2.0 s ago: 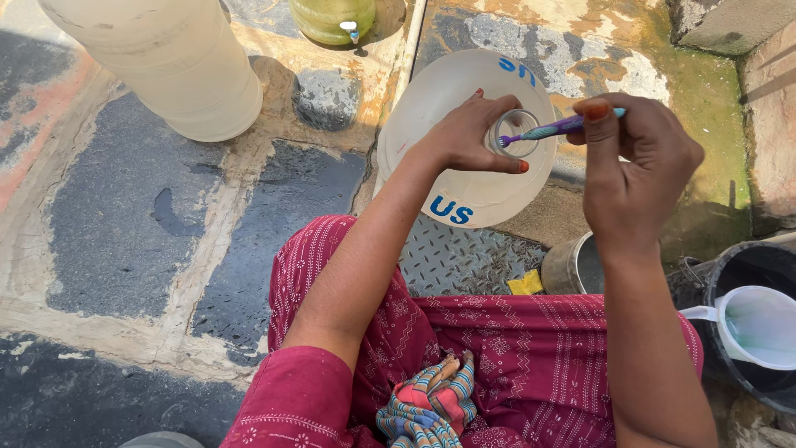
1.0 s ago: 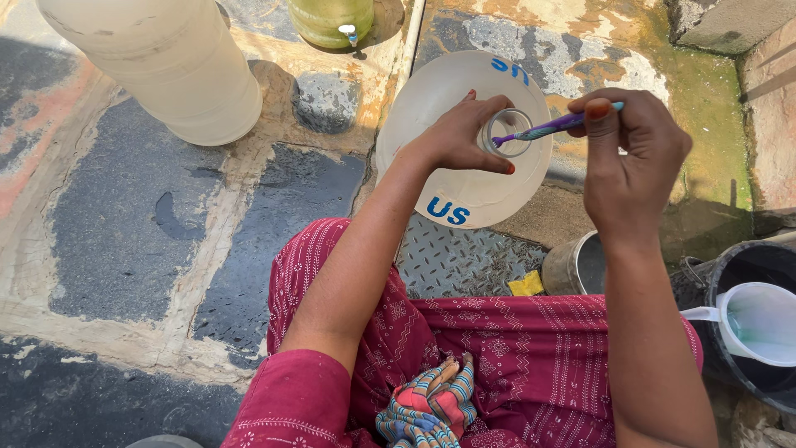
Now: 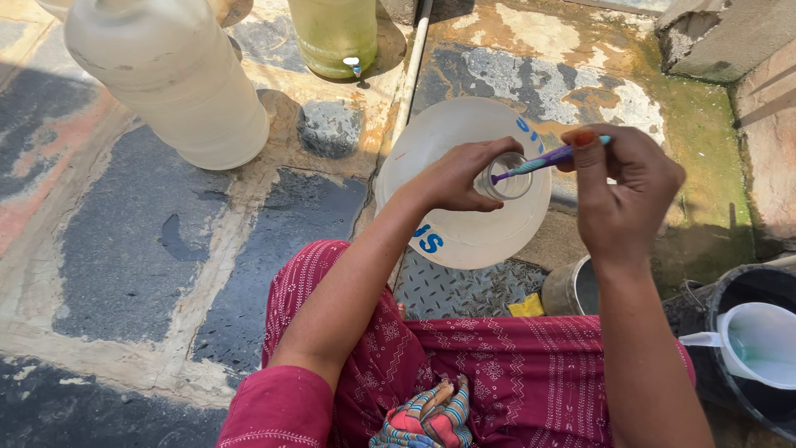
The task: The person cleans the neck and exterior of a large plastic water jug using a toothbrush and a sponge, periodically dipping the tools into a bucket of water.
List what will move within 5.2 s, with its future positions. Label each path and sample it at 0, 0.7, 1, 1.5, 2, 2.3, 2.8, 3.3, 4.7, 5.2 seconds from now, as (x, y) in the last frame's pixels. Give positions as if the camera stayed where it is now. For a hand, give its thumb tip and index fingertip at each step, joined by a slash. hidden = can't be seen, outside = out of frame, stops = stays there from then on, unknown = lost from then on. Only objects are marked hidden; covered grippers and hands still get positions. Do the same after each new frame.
purple and teal toothbrush: (547, 159) (511, 168) (557, 166) (560, 169) (551, 178) (527, 174) (529, 176) (526, 180) (590, 172) (578, 179)
right hand: (583, 134)/(574, 141) (532, 133)/(527, 141) (588, 143)/(579, 155) (596, 149)/(592, 156) (580, 163)/(576, 172) (543, 153)/(539, 155) (547, 150)/(542, 159) (535, 143)/(534, 161) (648, 155)/(622, 169) (604, 147)/(594, 175)

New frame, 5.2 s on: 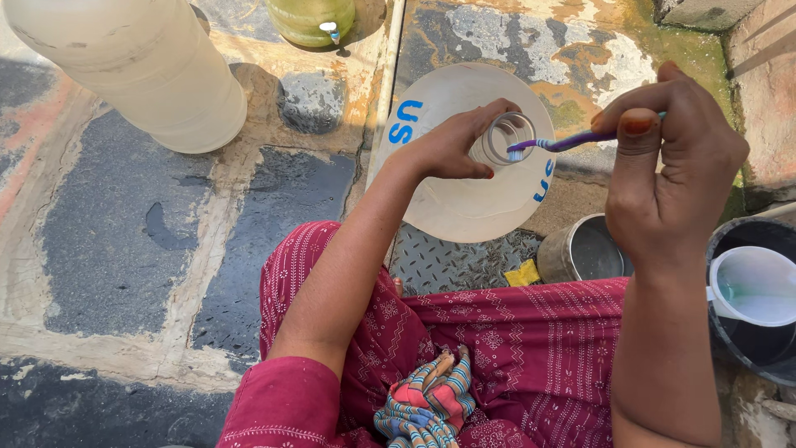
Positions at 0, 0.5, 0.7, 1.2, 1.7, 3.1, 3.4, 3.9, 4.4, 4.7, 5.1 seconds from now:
large clear water jug with blue US lettering: (464, 153) (465, 154) (467, 154) (467, 153) (467, 156) (454, 160) (467, 162) (473, 160) (481, 154) (476, 164) (473, 163)
purple and teal toothbrush: (577, 139) (582, 140) (529, 141) (529, 143) (523, 151) (504, 144) (505, 147) (561, 131) (570, 126) (534, 142) (544, 132)
left hand: (490, 180)/(519, 111) (488, 176)/(517, 113) (488, 178)/(518, 115) (485, 177)/(518, 115) (485, 182)/(520, 123) (492, 178)/(511, 109) (500, 179)/(522, 109) (489, 176)/(515, 111) (524, 159)/(510, 91) (518, 174)/(522, 108) (508, 178)/(522, 109)
right hand: (607, 104)/(594, 135) (633, 110)/(613, 134) (546, 95)/(542, 121) (553, 96)/(552, 121) (538, 110)/(545, 136) (518, 119)/(517, 127) (513, 120)/(515, 130) (606, 100)/(590, 118) (602, 98)/(597, 116) (551, 104)/(548, 117) (563, 99)/(561, 112)

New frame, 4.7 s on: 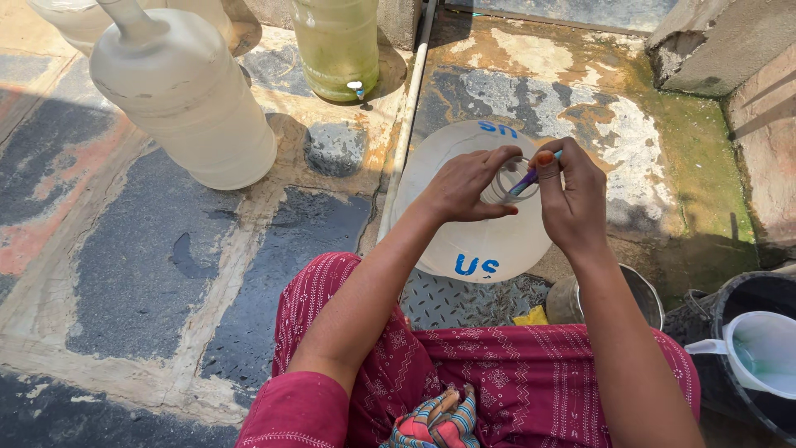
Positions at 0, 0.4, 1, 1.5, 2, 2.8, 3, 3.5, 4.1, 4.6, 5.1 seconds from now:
large clear water jug with blue US lettering: (475, 202) (473, 200) (472, 199) (470, 200) (469, 199) (468, 200) (468, 199) (468, 199) (474, 200) (501, 160) (554, 144)
purple and teal toothbrush: (526, 182) (536, 173) (521, 173) (520, 174) (519, 175) (521, 174) (521, 174) (520, 173) (581, 169) (755, 179) (648, 274)
left hand: (514, 211)/(517, 152) (505, 215)/(517, 153) (508, 213)/(515, 151) (507, 213)/(515, 151) (507, 213)/(514, 153) (507, 213)/(515, 149) (507, 213)/(516, 152) (507, 213)/(516, 149) (506, 213)/(519, 155) (536, 172)/(533, 120) (553, 146)/(556, 112)
right hand: (539, 149)/(538, 160) (548, 145)/(548, 156) (526, 144)/(523, 156) (521, 144)/(518, 157) (520, 145)/(519, 157) (521, 146)/(519, 160) (521, 146)/(519, 159) (520, 146)/(519, 160) (615, 136)/(597, 150) outside (630, 261)/(634, 256)

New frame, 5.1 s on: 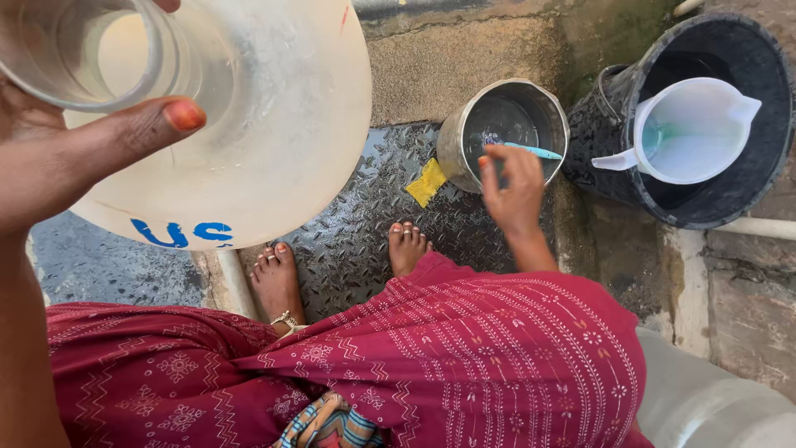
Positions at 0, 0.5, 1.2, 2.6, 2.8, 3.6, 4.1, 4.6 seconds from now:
large clear water jug with blue US lettering: (211, 106) (254, 105) (210, 181) (122, 261) (108, 251) (97, 267) (52, 246) (28, 246)
purple and teal toothbrush: (522, 149) (517, 198) stops
yellow sponge: (427, 183) (424, 212) (328, 79) hidden (321, 41) (288, 87) (320, 81) (235, 161)
left hand: (211, 113)/(171, 31) (242, 142)/(214, 44) (222, 145)/(181, 84) (147, 227)/(120, 172) (127, 221)/(105, 173) (95, 228)/(68, 179) outside outside
right hand: (485, 164)/(490, 155) (431, 207)/(433, 204) (268, 195)/(265, 146) (174, 232)/(171, 134) (204, 132)/(218, 63) (139, 272)/(161, 151) (211, 193)/(238, 113) (122, 351)/(72, 248)

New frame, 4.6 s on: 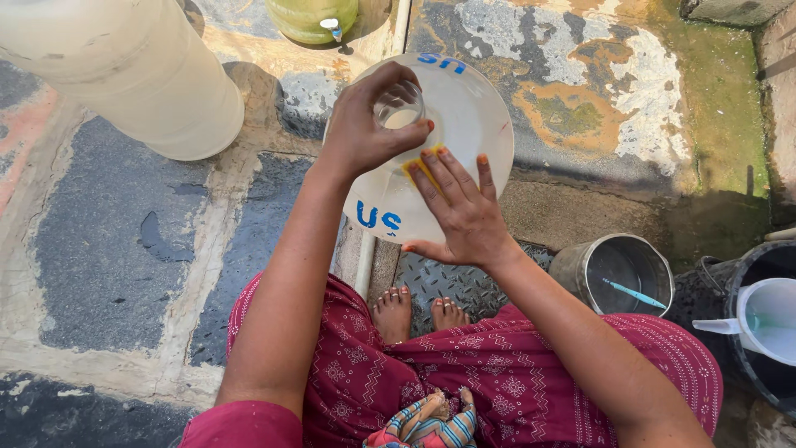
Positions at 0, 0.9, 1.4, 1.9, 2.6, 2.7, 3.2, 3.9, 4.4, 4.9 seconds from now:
large clear water jug with blue US lettering: (419, 149) (418, 170) (439, 183) (427, 201) (442, 189) (436, 196) (442, 197) (433, 197) (432, 186) (425, 178)
yellow sponge: (425, 164) (449, 138) (421, 175) (441, 150) (480, 132) (471, 134) (449, 155) (442, 142) (480, 133) (482, 146)
left hand: (427, 124)/(413, 90) (422, 114)/(401, 98) (398, 124)/(376, 103) (373, 135)/(357, 123) (378, 134)/(358, 121) (377, 139)/(350, 124) (364, 157)/(335, 131) (381, 140)/(363, 111) (369, 136)/(350, 114) (356, 133)/(331, 119)
right hand: (402, 245)/(419, 163) (414, 210)/(443, 130) (413, 248)/(405, 176) (439, 215)/(453, 156) (454, 203)/(481, 122) (440, 205)/(467, 126) (415, 227)/(434, 143) (439, 195)/(435, 142) (481, 168)/(484, 117) (515, 142)/(484, 123)

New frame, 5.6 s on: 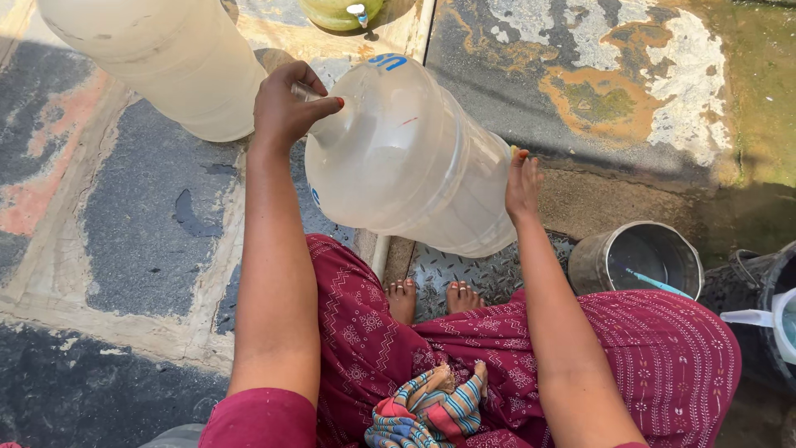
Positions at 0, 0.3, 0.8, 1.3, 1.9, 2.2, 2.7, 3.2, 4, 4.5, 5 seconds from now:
large clear water jug with blue US lettering: (408, 158) (418, 150) (428, 148) (434, 143) (431, 140) (430, 135) (430, 133) (429, 136) (416, 151) (414, 143) (412, 145)
yellow sponge: (515, 154) (492, 131) (538, 211) (508, 132) (547, 179) (548, 173) (549, 169) (533, 153) (452, 120) (469, 76) (450, 71)
left hand: (340, 105)/(315, 96) (340, 97)/(315, 86) (341, 94)/(319, 89) (349, 90)/(326, 84) (342, 87)/(322, 82) (333, 83)/(314, 80) (335, 81)/(319, 78) (342, 80)/(324, 77) (349, 86)/(332, 83) (374, 88)/(356, 76) (399, 88)/(382, 76)
right hand: (523, 154)/(519, 144) (499, 150)/(496, 125) (579, 191)/(527, 196) (506, 164)/(511, 134) (578, 185)/(551, 169) (544, 186)/(547, 173) (543, 174)/(547, 162) (550, 149)/(533, 134) (465, 173)/(465, 112) (483, 89)/(482, 61) (431, 105)/(450, 60)

